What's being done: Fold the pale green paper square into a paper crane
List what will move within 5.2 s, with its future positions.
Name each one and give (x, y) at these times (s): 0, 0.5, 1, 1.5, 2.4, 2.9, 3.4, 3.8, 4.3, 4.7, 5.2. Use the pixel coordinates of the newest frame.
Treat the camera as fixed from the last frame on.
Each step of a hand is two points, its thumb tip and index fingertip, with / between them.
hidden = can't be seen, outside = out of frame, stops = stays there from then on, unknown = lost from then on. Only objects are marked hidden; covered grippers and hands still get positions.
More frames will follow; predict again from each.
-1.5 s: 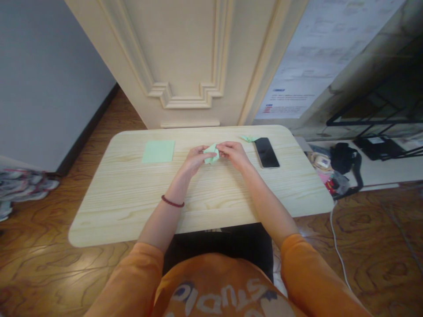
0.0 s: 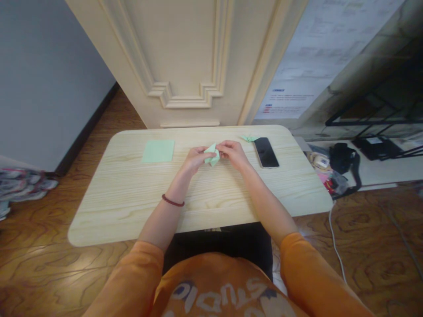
left hand: (217, 155)/(214, 152) (217, 155)/(214, 151) (216, 153)/(211, 148) (214, 151)/(208, 146) (213, 150)/(206, 146) (212, 149)/(206, 146) (212, 150)/(206, 146) (215, 149)/(205, 145) (210, 148)/(209, 143) (211, 145)/(211, 143) (211, 144)/(209, 142)
right hand: (215, 147)/(219, 150) (213, 143)/(220, 150) (211, 146)/(218, 151) (210, 148)/(216, 152) (210, 149)/(215, 154) (210, 150)/(215, 154) (210, 150)/(215, 154) (211, 150)/(214, 154) (212, 147)/(215, 149) (210, 146)/(211, 152) (210, 147)/(208, 151)

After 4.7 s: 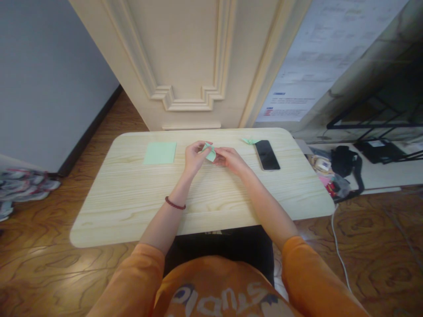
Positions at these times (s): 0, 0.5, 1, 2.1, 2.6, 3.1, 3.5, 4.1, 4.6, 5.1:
partly folded pale green origami paper: (210, 153) (209, 154) (216, 151) (219, 154) stops
left hand: (212, 147)/(212, 145) (213, 146)/(210, 144) (212, 152)/(213, 144) (219, 150)/(217, 153) (219, 151)/(217, 153) stops
right hand: (211, 148)/(213, 154) (211, 150)/(210, 153) (218, 149)/(219, 148) (217, 148)/(221, 145) (218, 145)/(219, 145) (220, 144)/(219, 145) (221, 143)/(221, 147) (222, 141)/(222, 148) (221, 144)/(221, 147) (221, 145)/(222, 147)

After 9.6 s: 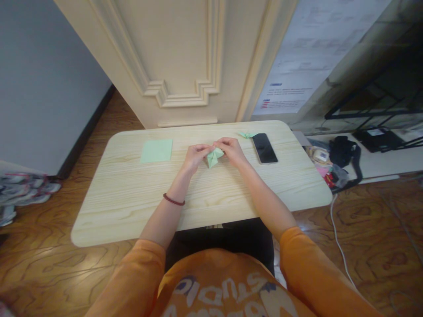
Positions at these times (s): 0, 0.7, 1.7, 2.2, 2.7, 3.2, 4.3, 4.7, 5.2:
partly folded pale green origami paper: (214, 156) (214, 153) (214, 145) (213, 145) (213, 145) (215, 146) (218, 149) stops
left hand: (218, 148)/(213, 150) (217, 145)/(213, 147) (213, 142)/(211, 142) (213, 142)/(209, 141) (213, 144)/(208, 140) (214, 145)/(211, 141) stops
right hand: (213, 143)/(215, 146) (213, 140)/(216, 144) (213, 140)/(217, 143) (213, 140)/(216, 142) (213, 140)/(216, 142) (215, 139)/(216, 141) (215, 140)/(215, 143) (216, 138)/(215, 141) (219, 132)/(216, 143)

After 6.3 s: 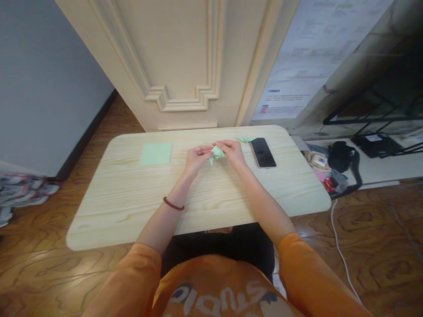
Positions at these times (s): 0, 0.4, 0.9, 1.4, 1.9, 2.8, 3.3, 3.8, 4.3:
left hand: (216, 151)/(213, 149) (216, 149)/(214, 150) (215, 149)/(212, 150) (215, 150)/(212, 151) (216, 149)/(213, 151) (215, 150)/(213, 150) (213, 148)/(210, 148) (212, 147)/(205, 143) (212, 146)/(206, 143)

